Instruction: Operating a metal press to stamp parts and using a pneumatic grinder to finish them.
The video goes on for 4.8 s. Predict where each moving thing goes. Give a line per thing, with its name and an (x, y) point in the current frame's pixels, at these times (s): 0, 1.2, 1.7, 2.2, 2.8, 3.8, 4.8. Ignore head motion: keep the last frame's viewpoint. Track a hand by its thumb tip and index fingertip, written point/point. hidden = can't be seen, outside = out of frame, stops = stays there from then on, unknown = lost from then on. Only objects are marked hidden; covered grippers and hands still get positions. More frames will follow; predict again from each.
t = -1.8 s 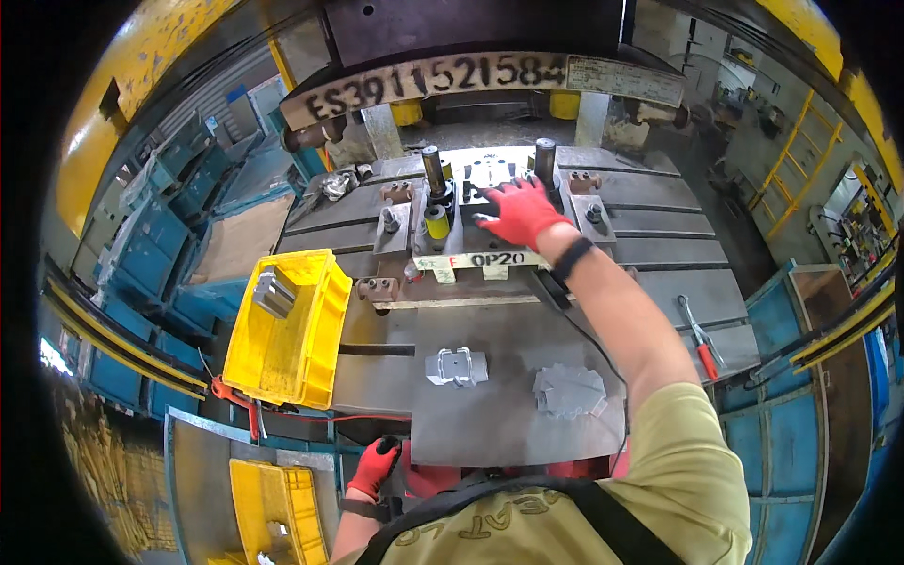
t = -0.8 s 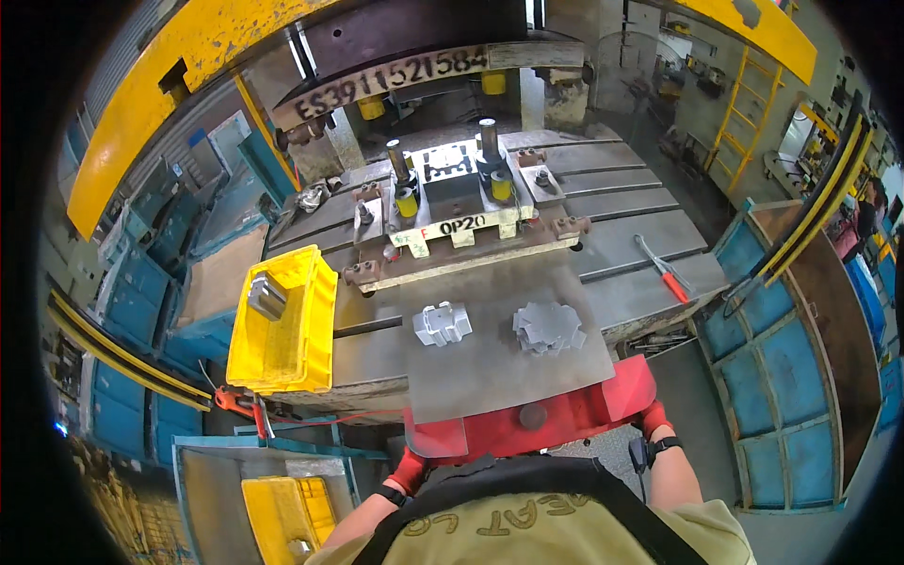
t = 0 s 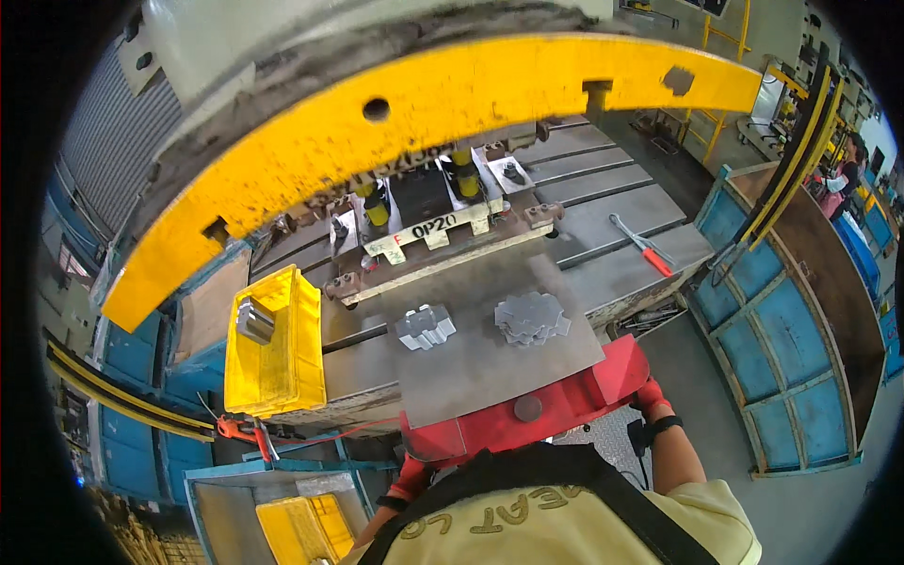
small black pick-up tool: hidden (387, 184) (370, 197) (389, 333) (379, 348) hidden (359, 448)
stack of stamped metal brackets: (425, 328) (425, 328) (425, 328) (425, 328) (425, 328) (428, 331) (418, 290)
notched sheet metal part: hidden (407, 182) (406, 200) (422, 328) (427, 337) (431, 339) (413, 282)
notched sheet metal part: hidden (515, 341) (515, 341) (526, 322) (473, 225) (418, 176) (410, 163)
left hand: (451, 458)/(454, 450) (396, 192)/(395, 186) (377, 202)/(385, 204) (414, 341)/(405, 324) (401, 353)/(391, 336) (452, 382)/(458, 349) (383, 444)/(376, 438)
right hand: (638, 375)/(638, 378) (546, 377)/(546, 343) (562, 364)/(550, 337) (572, 337)/(552, 311) (514, 233)/(500, 215) (430, 200)/(430, 179) (570, 246)/(569, 227)

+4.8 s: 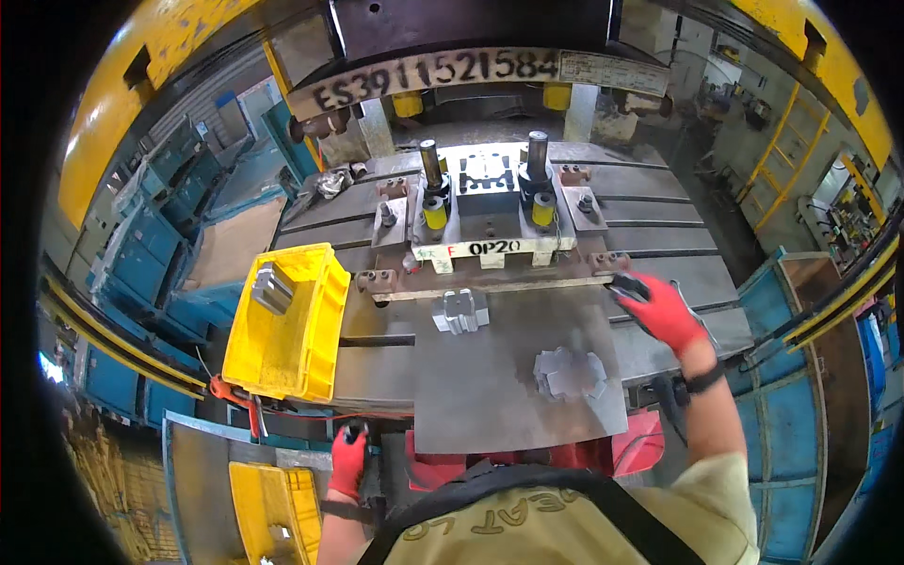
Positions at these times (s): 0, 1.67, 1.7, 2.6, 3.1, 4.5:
small black pick-up tool: (353, 431) hidden hidden (434, 162) (432, 130) (358, 411)
notched sheet metal part: (486, 169) (486, 169) (486, 169) (473, 172) (481, 138) (470, 369)
notched sheet metal part: hidden hidden hidden (553, 369) (553, 369) (558, 327)
left hand: (378, 434)/(372, 425) (445, 452)/(449, 434) (444, 451)/(449, 433) (456, 175)/(447, 174) (445, 158)/(448, 156) (385, 414)/(374, 397)
right hand: (630, 300)/(633, 277) (657, 432)/(656, 430) (661, 435)/(661, 435) (578, 409)/(567, 391) (567, 416)/(559, 396) (601, 346)/(595, 319)

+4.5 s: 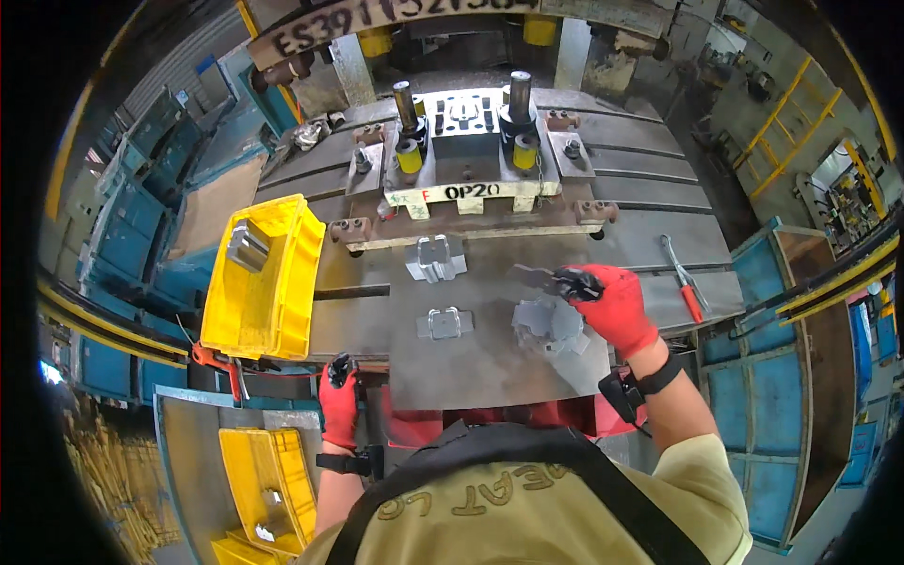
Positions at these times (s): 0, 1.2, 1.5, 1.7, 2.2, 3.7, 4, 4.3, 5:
small black pick-up tool: (340, 371) (368, 361) (368, 366) (371, 364) (351, 382) hidden hidden hidden (358, 408)
notched sheet metal part: (538, 278) (567, 297) (540, 312) (541, 309) (496, 127) (464, 106) stops
left hand: (367, 373)/(355, 356) (391, 368)/(380, 348) (395, 374)/(380, 353) (399, 373)/(383, 351) (377, 387)/(362, 369) (433, 424)/(435, 413) (429, 418)/(433, 408) (431, 410)/(435, 401) (369, 405)/(367, 402)
right hand: (585, 299)/(578, 271) (589, 316)/(592, 295) (577, 340)/(574, 309) (581, 335)/(578, 305) (530, 139)/(530, 118) (648, 401)/(643, 403) (635, 391)/(635, 388) (631, 388)/(631, 389) (668, 376)/(685, 375)

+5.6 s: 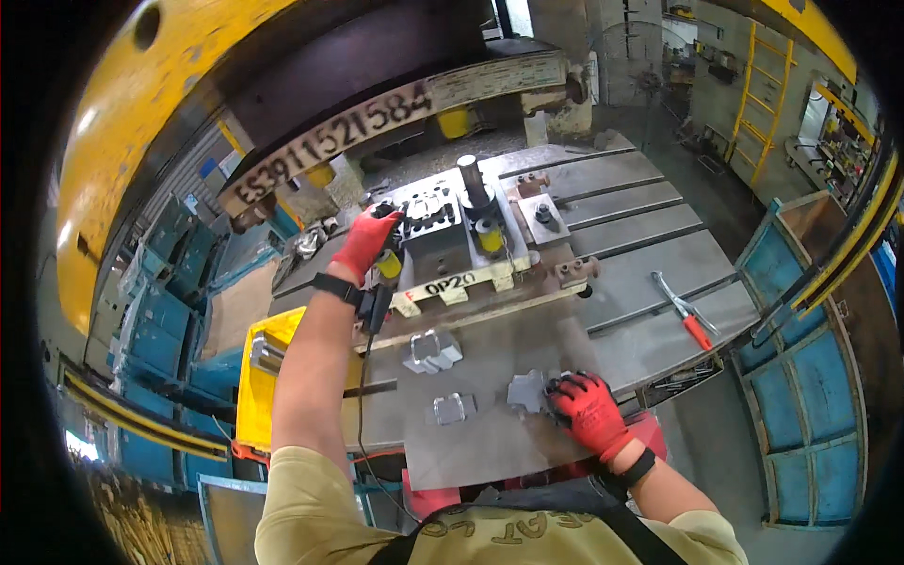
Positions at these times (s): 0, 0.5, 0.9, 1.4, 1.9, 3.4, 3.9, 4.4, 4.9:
small black pick-up tool: (386, 212) (392, 179) (401, 325) (442, 390) (404, 408) hidden hidden hidden (338, 378)
notched sheet metal part: (425, 208) (423, 191) (440, 344) (459, 400) (449, 404) stops
notched sheet metal part: (530, 390) (530, 390) (530, 390) (541, 383) (475, 239) (431, 200) stops
left hand: (408, 217)/(407, 216) (408, 183)/(412, 189) (428, 334)/(431, 330) (461, 402)/(447, 378) (428, 412)/(410, 394) (464, 494)/(468, 484) (462, 490)/(468, 480) (456, 494)/(462, 486) (356, 378)/(365, 373)
right hand: (573, 420)/(565, 400) (572, 436)/(565, 411) (576, 413)/(564, 388) (595, 376)/(581, 351) (532, 245)/(517, 223) (674, 441)/(668, 441) (651, 442)/(654, 429) (650, 436)/(653, 423) (627, 399)/(640, 364)

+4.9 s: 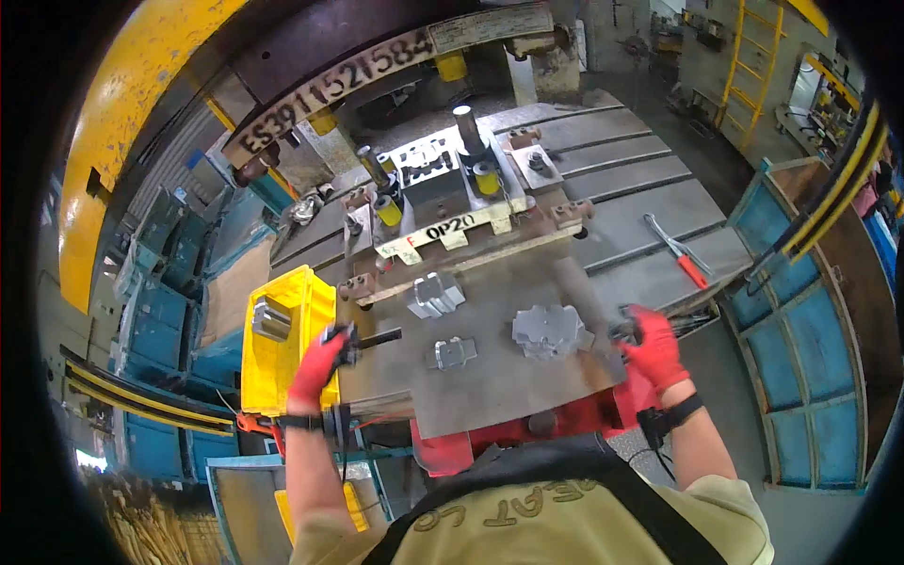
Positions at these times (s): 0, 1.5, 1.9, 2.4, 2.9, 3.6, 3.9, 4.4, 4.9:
small black pick-up tool: (339, 339) (411, 350) (431, 348) (415, 372) (378, 471) hidden hidden hidden hidden
notched sheet metal part: (424, 158) (451, 349) stops
notched sheet metal part: hidden (546, 322) (549, 319) (501, 202) (428, 164) (427, 156) stops
left hand: (357, 338)/(365, 333) (435, 354)/(437, 349) (452, 355)/(433, 338) (442, 376)/(420, 355) (399, 468)/(390, 463) (467, 463)/(469, 451) (465, 456)/(466, 444) stops
right hand: (628, 346)/(638, 310) (581, 342)/(572, 317) (584, 336)/(573, 325) (545, 207)/(531, 185) (452, 169)/(447, 168) (676, 308)/(687, 298) (668, 400)/(668, 391) (652, 403)/(656, 382) (655, 383)/(658, 379)

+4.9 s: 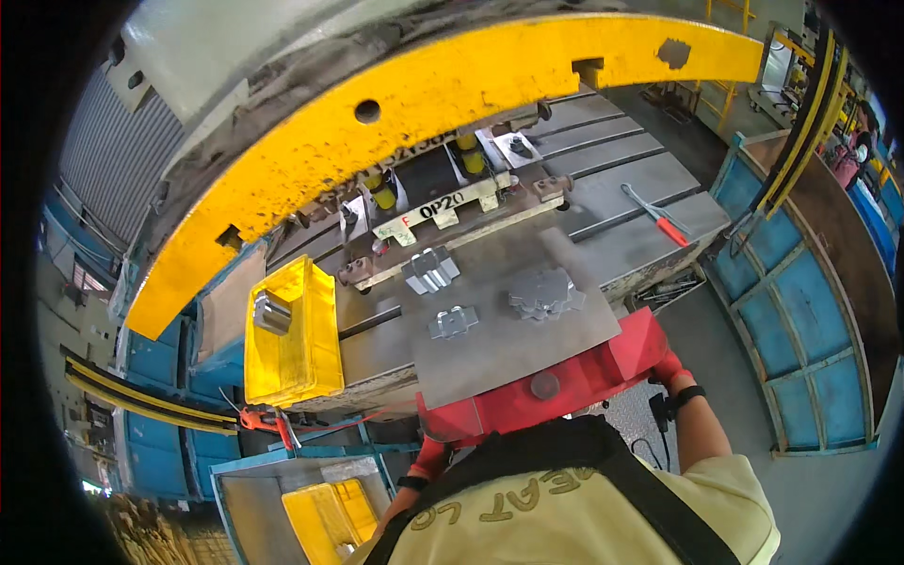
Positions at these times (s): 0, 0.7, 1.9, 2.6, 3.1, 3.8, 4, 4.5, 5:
small black pick-up tool: hidden (372, 195) (377, 237) (441, 324) (429, 337) (385, 403) (325, 431) hidden hidden
notched sheet metal part: (419, 147) (419, 147) (427, 229) (464, 319) (460, 333) stops
orange pneumatic air gun: (254, 421) (254, 421) (254, 421) (254, 421) (254, 421) (254, 421) (254, 421) (269, 404) (263, 426)
left hand: (469, 437)/(469, 426) (393, 199)/(396, 202) (401, 241)/(406, 238) (464, 329)/(443, 315) (458, 339)/(426, 319) (405, 394)/(373, 388) (343, 412)/(316, 419) (295, 397)/(285, 396) (271, 432)/(268, 428)
right hand: (650, 352)/(653, 349) (563, 337)/(553, 298) (568, 330)/(559, 298) (582, 308)/(572, 278) (573, 318)/(553, 266) (592, 308)/(561, 267) (599, 305)/(562, 255) (567, 358)/(565, 321) (493, 437)/(496, 401)

